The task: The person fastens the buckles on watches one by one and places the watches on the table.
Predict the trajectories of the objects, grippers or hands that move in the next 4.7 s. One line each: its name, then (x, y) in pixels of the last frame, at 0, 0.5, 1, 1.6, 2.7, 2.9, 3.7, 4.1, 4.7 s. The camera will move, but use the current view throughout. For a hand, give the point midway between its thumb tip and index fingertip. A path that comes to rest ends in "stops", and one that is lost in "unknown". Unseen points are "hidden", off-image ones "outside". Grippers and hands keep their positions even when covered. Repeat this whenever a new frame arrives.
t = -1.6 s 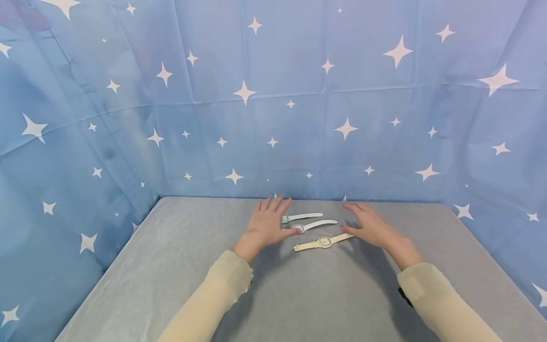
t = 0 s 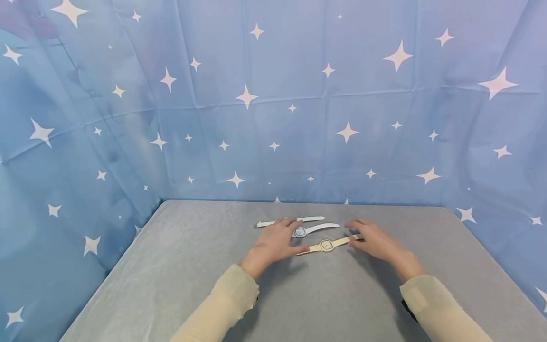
left hand: (313, 234) (318, 242) (319, 246) (317, 250) (311, 248) (310, 246) (308, 244) stops

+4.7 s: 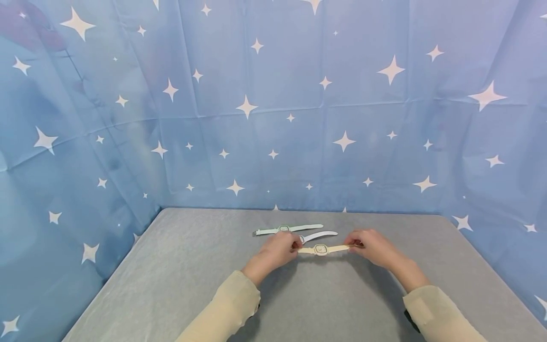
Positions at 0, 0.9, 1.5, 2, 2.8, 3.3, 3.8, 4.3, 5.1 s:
cream yellow watch: (320, 250) (318, 247) (317, 245) (317, 242) (316, 240) stops
left hand: (306, 250) (303, 246) (302, 244) (301, 243) (299, 240) (299, 239) (298, 238) stops
right hand: (354, 250) (352, 248) (351, 247) (351, 244) (352, 241) stops

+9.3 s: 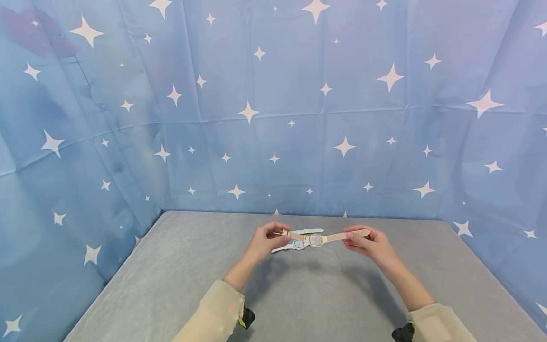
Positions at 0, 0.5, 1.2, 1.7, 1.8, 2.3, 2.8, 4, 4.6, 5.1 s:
cream yellow watch: (315, 240) (316, 243) (317, 244) (320, 247) (320, 248) (319, 250) (318, 253) (316, 254) stops
right hand: (352, 235) (350, 236) (349, 235) (350, 230) (350, 230) (347, 234) (344, 236) (338, 240) (333, 242) (331, 244)

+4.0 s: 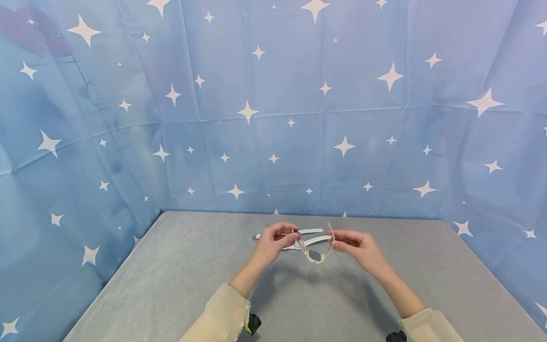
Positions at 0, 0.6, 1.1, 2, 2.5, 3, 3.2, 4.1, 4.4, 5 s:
left hand: (306, 234) (306, 233) (307, 234) (311, 234) (312, 234) (314, 236) (315, 237) (317, 239) (317, 239) (315, 235)
right hand: (338, 240) (333, 242) (331, 244) (328, 245) (325, 248) (323, 248) (323, 248) (319, 245) stops

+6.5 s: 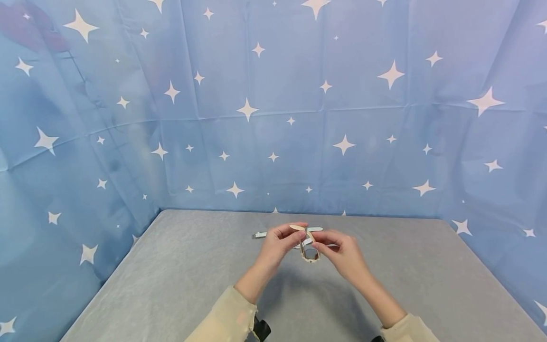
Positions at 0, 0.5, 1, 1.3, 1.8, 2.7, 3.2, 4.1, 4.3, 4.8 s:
cream yellow watch: (309, 250) (310, 250) (311, 250) (312, 252) (310, 247) (311, 248) (312, 249) (310, 251) (310, 253) (311, 263)
left hand: (314, 230) (315, 231) (316, 232) (317, 237) (315, 232) (316, 236) (318, 238) (319, 241) (320, 243) (322, 250)

